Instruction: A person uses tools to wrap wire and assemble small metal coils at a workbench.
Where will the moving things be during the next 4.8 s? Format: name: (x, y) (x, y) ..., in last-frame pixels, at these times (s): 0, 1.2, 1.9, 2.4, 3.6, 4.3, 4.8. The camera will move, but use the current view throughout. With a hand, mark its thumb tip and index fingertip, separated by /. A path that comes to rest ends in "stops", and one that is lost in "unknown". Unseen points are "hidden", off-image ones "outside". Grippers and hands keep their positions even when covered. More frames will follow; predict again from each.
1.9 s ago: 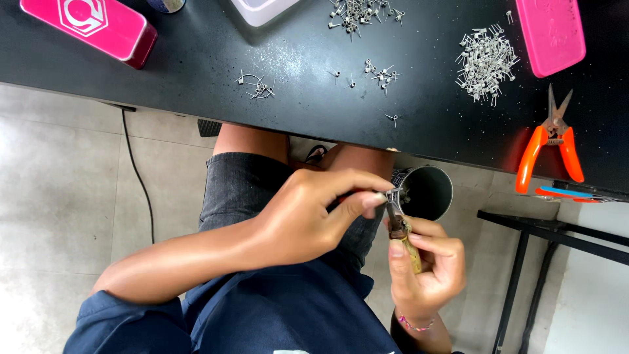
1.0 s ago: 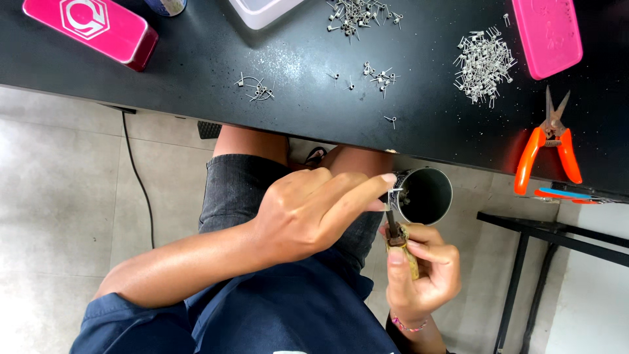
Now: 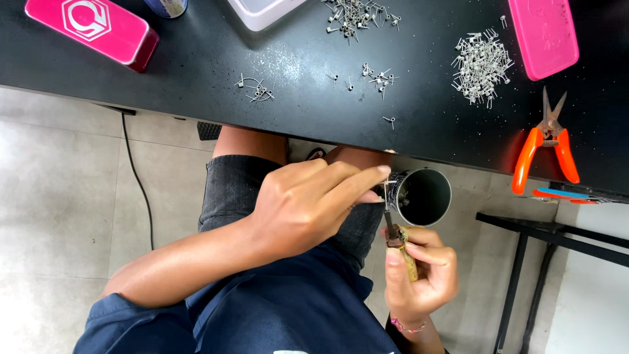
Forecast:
pliers with yellowish wrapped handles: (396, 241) (383, 232) (342, 239) (342, 239) (342, 239) (381, 235) (388, 222)
small red and black screwdriver: (381, 184) hidden hidden hidden (330, 199) (334, 183) (331, 189)
small metal wire coil: (386, 184) (374, 173) hidden hidden hidden hidden hidden
small metal wire coil: (391, 120) (391, 120) (391, 120) (388, 152) (372, 202) (374, 185) (373, 180)
left hand: (376, 186)/(383, 172) (358, 178)/(369, 168) (224, 104)/(246, 64) (333, 162)/(344, 151) (367, 203)/(366, 199) (372, 183)/(372, 191) (369, 182)/(372, 186)
right hand: (392, 252)/(408, 254) (382, 244)/(396, 241) (409, 157)/(404, 156) (397, 136)/(391, 139) (363, 217)/(373, 198) (390, 245)/(385, 223) (394, 237)/(407, 231)

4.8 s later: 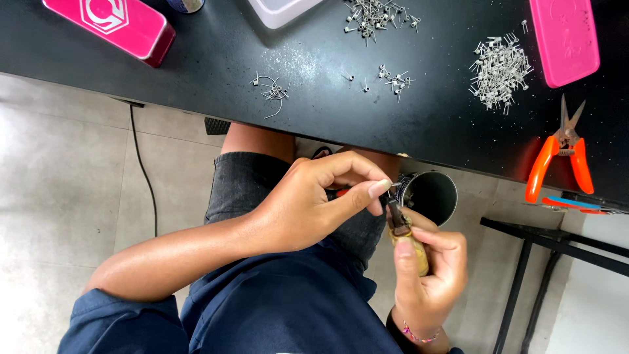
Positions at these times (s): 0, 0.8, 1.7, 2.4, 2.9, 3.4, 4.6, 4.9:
small red and black screwdriver: (343, 193) (339, 194) (346, 195) (345, 195) (346, 193) hidden hidden (352, 210)
small metal wire coil: (389, 188) (380, 182) (389, 192) (389, 190) (394, 191) (397, 183) (384, 197) (390, 206)
left hand: (382, 188)/(384, 191) (364, 186)/(379, 173) (378, 197)/(384, 199) (379, 194)/(386, 195) (380, 192)/(393, 194) (386, 187)/(393, 174) (368, 197)/(381, 186) (372, 210)/(376, 182)

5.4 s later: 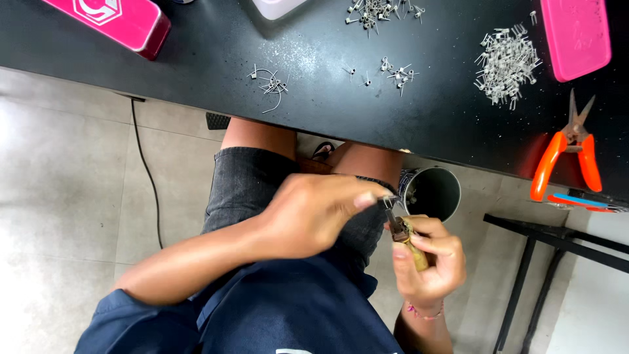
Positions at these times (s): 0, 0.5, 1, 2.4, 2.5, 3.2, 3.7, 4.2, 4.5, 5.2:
pliers with yellowish wrapped handles: (402, 233) (402, 229) (399, 224) (400, 231) (398, 227) (403, 239) (405, 250) (415, 262) (400, 272) (399, 265)
small red and black screwdriver: (385, 199) (389, 196) (382, 190) (379, 192) (379, 192) (348, 196) (396, 208) (348, 226) hidden hidden
small metal wire coil: (388, 201) (394, 195) (387, 191) (388, 196) (384, 193) (393, 197) (398, 209) (392, 242) (375, 252) (369, 251)
left hand: (370, 200)/(382, 185) (376, 199)/(382, 188) (371, 188)/(389, 194) (377, 199)/(387, 188) (371, 188)/(390, 192) (384, 198)/(384, 197) (370, 199)/(388, 206) (383, 242)/(386, 237) (364, 241)/(364, 242) (359, 232)/(361, 240)
right hand: (398, 246)/(418, 244) (400, 242)/(418, 239) (398, 237)/(414, 234) (398, 242)/(414, 242) (397, 241)/(413, 240) (404, 251)/(419, 249) (414, 261)/(424, 258) (424, 275)/(431, 259) (405, 291)/(417, 276) (394, 278)/(409, 269)

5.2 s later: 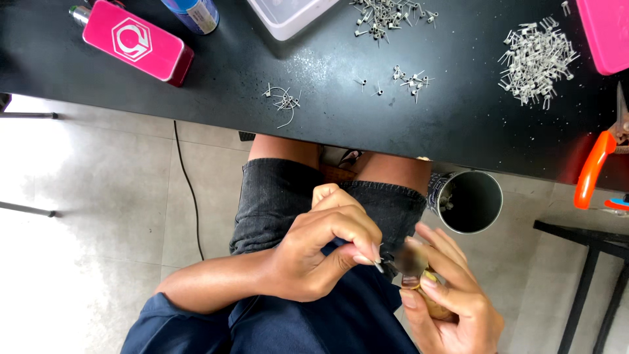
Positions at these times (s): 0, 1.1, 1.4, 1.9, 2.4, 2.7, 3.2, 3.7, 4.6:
pliers with yellowish wrapped handles: (414, 280) (420, 281) (421, 265) (417, 284) (416, 274) (417, 271) (414, 272) (425, 271) (450, 315)
small red and black screwdriver: hidden hidden hidden (342, 243) (352, 230) (354, 230) (359, 227) (362, 235) (341, 262)
small metal wire coil: (378, 265) (383, 266) (382, 275) (396, 261) (406, 238) (409, 235) (412, 228) (416, 232) hidden
left hand: (367, 246)/(370, 254) (373, 259)/(381, 264) (374, 261)/(393, 232) (388, 263)/(382, 269) (396, 236)/(399, 241) (396, 233)/(396, 239) (403, 229)/(398, 236) (405, 233)/(401, 241) (365, 311)/(386, 285)
right hand: (409, 293)/(425, 285) (422, 300)/(435, 285) (424, 277)/(436, 270) (421, 299)/(433, 287) (421, 291)/(441, 286) (419, 291)/(442, 281) (415, 289)/(438, 283) (429, 291)/(451, 282) (471, 300)/(459, 281)

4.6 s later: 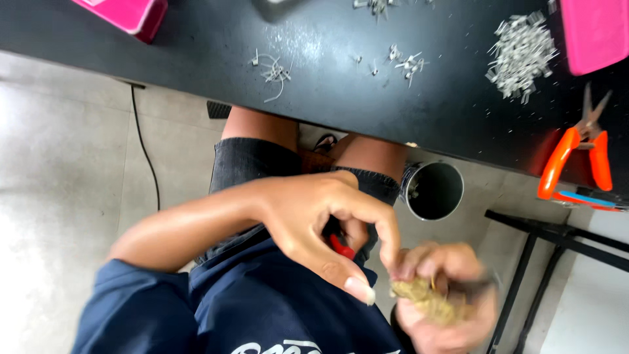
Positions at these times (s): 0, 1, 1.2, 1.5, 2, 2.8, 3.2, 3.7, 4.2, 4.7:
pliers with yellowish wrapped handles: (440, 296) (418, 342) (438, 320) (432, 326) (433, 296) (434, 280) (402, 258) (367, 235) stops
small red and black screwdriver: (340, 245) (367, 252) (363, 245) (366, 248) (365, 238) (350, 242) (355, 218) (476, 78) (294, 132) (332, 175)
small metal wire coil: (374, 71) (374, 71) (374, 71) (374, 71) (374, 71) (374, 71) (374, 71) (374, 71) (374, 67) (388, 178)
left hand: (367, 295)/(387, 268) (382, 287)/(399, 285) (382, 287)/(395, 282) (382, 281)/(399, 286) (381, 283)/(410, 270) (381, 266)/(399, 264) (400, 245)/(407, 233) (521, 91)/(551, 54) (328, 129)/(345, 108) (355, 185)/(362, 164)
right hand: (458, 282)/(447, 263) (390, 297)/(426, 333) (410, 316)/(441, 315) (396, 305)/(429, 307) (398, 285)/(428, 277) (439, 278)/(423, 260) (344, 221)/(350, 215) (404, 189)/(400, 187) (380, 73)/(382, 65) (386, 171)/(391, 170)

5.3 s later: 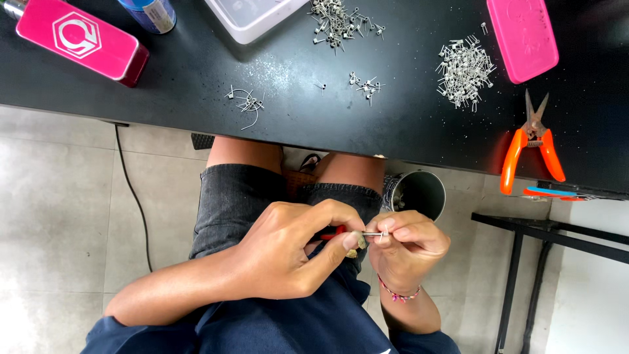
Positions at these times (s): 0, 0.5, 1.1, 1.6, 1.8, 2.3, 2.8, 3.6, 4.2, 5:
pliers with yellowish wrapped handles: (354, 247) (335, 232) (386, 240) (391, 224) (390, 223) (382, 224) (381, 231) (383, 226) (382, 227) (390, 223)
small red and black screwdriver: (338, 233) (333, 197) (336, 192) (332, 195) (334, 197) (333, 197) (331, 198) (332, 198) (336, 198) (337, 202)
small metal wire coil: (383, 234) (365, 195) (381, 190) (378, 183) (378, 186) (375, 189) (373, 192) (376, 190) (377, 187) (382, 189)
left hand: (356, 237)/(361, 231) (361, 196)/(360, 204) (373, 189)/(377, 193) (370, 187)/(370, 190) (370, 188)/(370, 191) (352, 190)/(371, 180) (361, 198)/(371, 193) (365, 197)/(366, 204) (365, 193)/(368, 201) (370, 195)/(372, 203)
right hand: (377, 238)/(395, 236) (332, 231)/(333, 225) (391, 249)/(394, 227) (396, 241)/(409, 232) (394, 240)/(407, 235) (385, 242)/(399, 238) (402, 244)/(406, 237) (387, 241)/(402, 236) (400, 242)/(404, 236) (382, 226)/(392, 235)

